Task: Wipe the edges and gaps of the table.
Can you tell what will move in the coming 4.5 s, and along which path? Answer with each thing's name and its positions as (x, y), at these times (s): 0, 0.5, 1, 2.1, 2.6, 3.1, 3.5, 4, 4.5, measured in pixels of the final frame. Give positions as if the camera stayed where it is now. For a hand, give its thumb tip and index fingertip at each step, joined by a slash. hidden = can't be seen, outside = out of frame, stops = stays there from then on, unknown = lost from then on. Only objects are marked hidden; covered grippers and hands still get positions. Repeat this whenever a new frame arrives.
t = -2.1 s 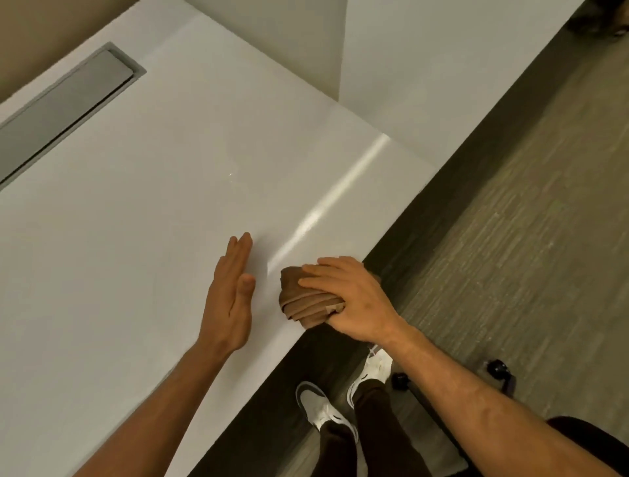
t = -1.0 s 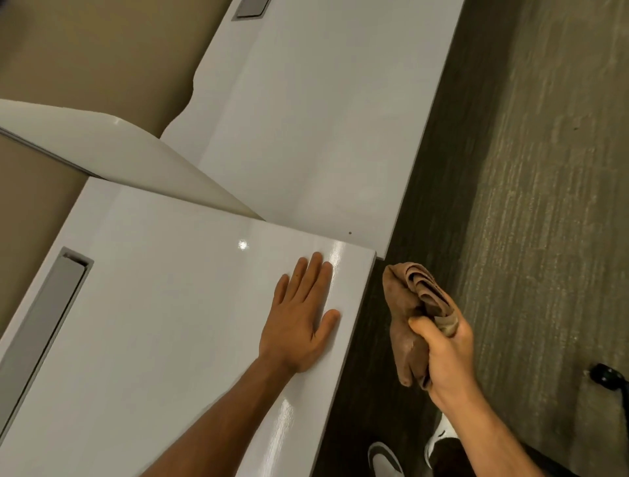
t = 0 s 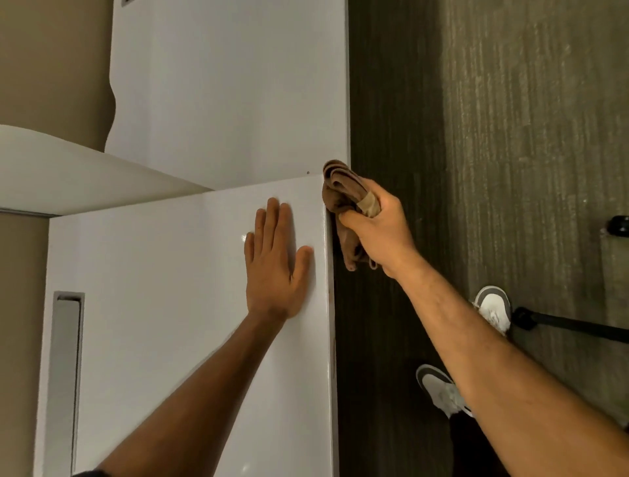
brown rag: (349, 209) (348, 283) (345, 287) (347, 311) (380, 402) (338, 433) (332, 326) (331, 228) (329, 205)
right hand: (341, 213)/(343, 182) (345, 300)/(342, 263) (339, 295)/(341, 258) (331, 320)/(343, 280) (370, 407)/(381, 375) (309, 450)/(345, 390) (318, 337)/(347, 292) (318, 235)/(343, 196) (314, 214)/(338, 176)

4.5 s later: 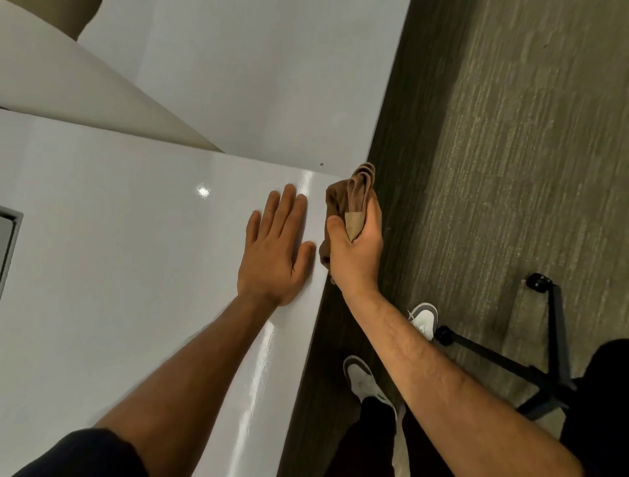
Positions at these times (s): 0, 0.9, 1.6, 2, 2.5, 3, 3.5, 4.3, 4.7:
brown rag: (346, 211) (295, 407) (340, 214) (344, 185) (330, 183) (347, 176) (348, 149) (341, 205) (351, 245)
left hand: (310, 236)/(297, 194) (301, 237)/(296, 197) (303, 238)/(296, 199) (305, 238)/(298, 198) (304, 238)/(297, 200) (276, 185)/(235, 188) (285, 192)/(238, 184) (259, 205)/(240, 193) (266, 203)/(241, 193)
right hand: (330, 216)/(362, 186) (279, 405)/(320, 376) (329, 221)/(359, 191) (334, 191)/(359, 163) (334, 195)/(329, 166) (350, 188)/(331, 145) (344, 149)/(329, 139) (363, 225)/(330, 186) (379, 260)/(336, 249)

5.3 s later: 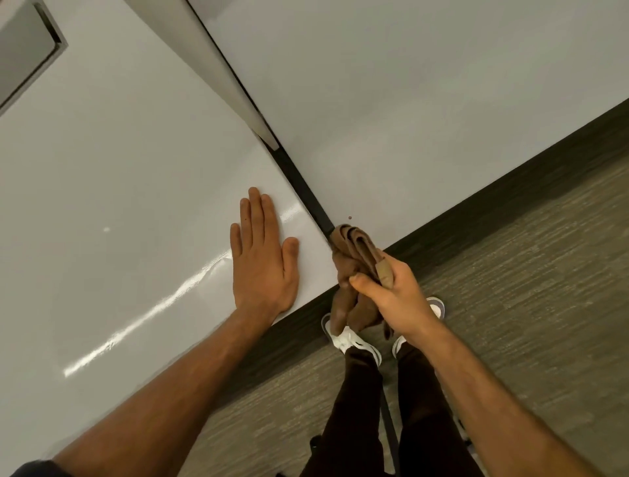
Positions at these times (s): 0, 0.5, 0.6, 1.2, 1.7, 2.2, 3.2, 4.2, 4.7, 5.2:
brown rag: (357, 276) (335, 233) (329, 227) (325, 215) (283, 156) (285, 171) (370, 237) (306, 206) (361, 284) (327, 188)
right hand: (347, 275)/(343, 255) (326, 223)/(317, 210) (322, 218)/(315, 203) (315, 205)/(310, 193) (274, 154)/(278, 140) (279, 185)/(284, 154) (351, 230)/(354, 201) (297, 217)/(302, 183) (345, 287)/(348, 260) (311, 186)/(317, 159)

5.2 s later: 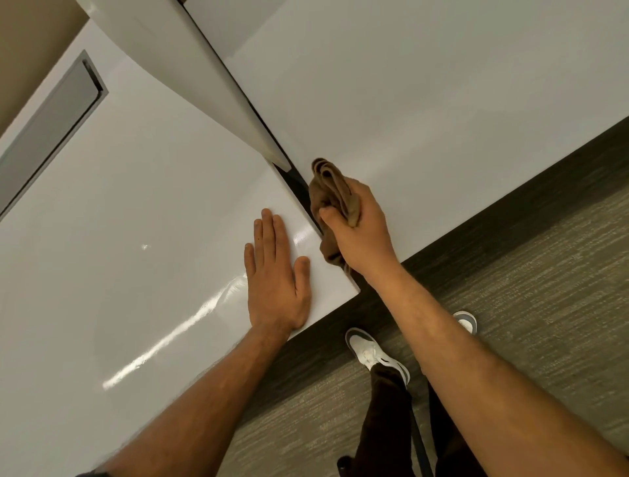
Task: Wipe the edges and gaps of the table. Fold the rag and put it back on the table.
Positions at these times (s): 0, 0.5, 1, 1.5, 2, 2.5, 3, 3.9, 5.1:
brown rag: (333, 208) (339, 255) (360, 297) (278, 386) (271, 272) (176, 312) (188, 267) (139, 414) outside
left hand: (299, 252)/(271, 216) (298, 254)/(272, 217) (299, 252)/(272, 215) (213, 303)/(203, 268) (119, 375)/(108, 338) (126, 371)/(113, 337) (119, 372)/(110, 337) (98, 387)/(96, 353) outside
right hand: (317, 207)/(322, 181) (325, 254)/(330, 228) (345, 295)/(363, 276) (281, 374)/(284, 371) (256, 271)/(274, 235) (175, 328)/(173, 293) (180, 268)/(184, 237) (145, 430)/(123, 425) outside

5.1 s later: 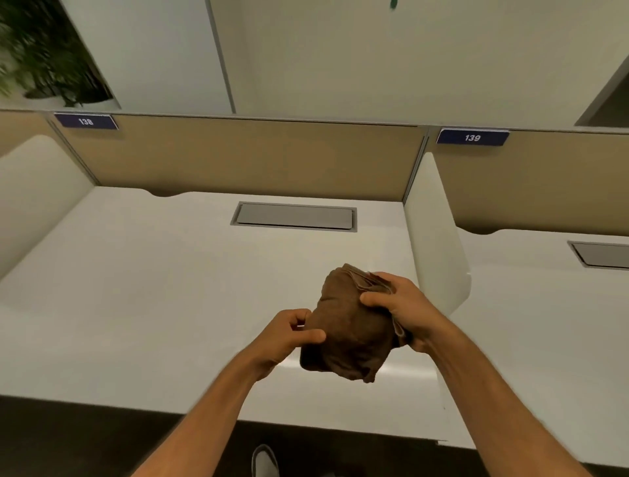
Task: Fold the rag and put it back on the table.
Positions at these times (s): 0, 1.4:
brown rag: (351, 323) (318, 293)
left hand: (330, 329)/(322, 332) (322, 262)/(323, 255)
right hand: (360, 291)/(356, 277) (327, 291)/(330, 281)

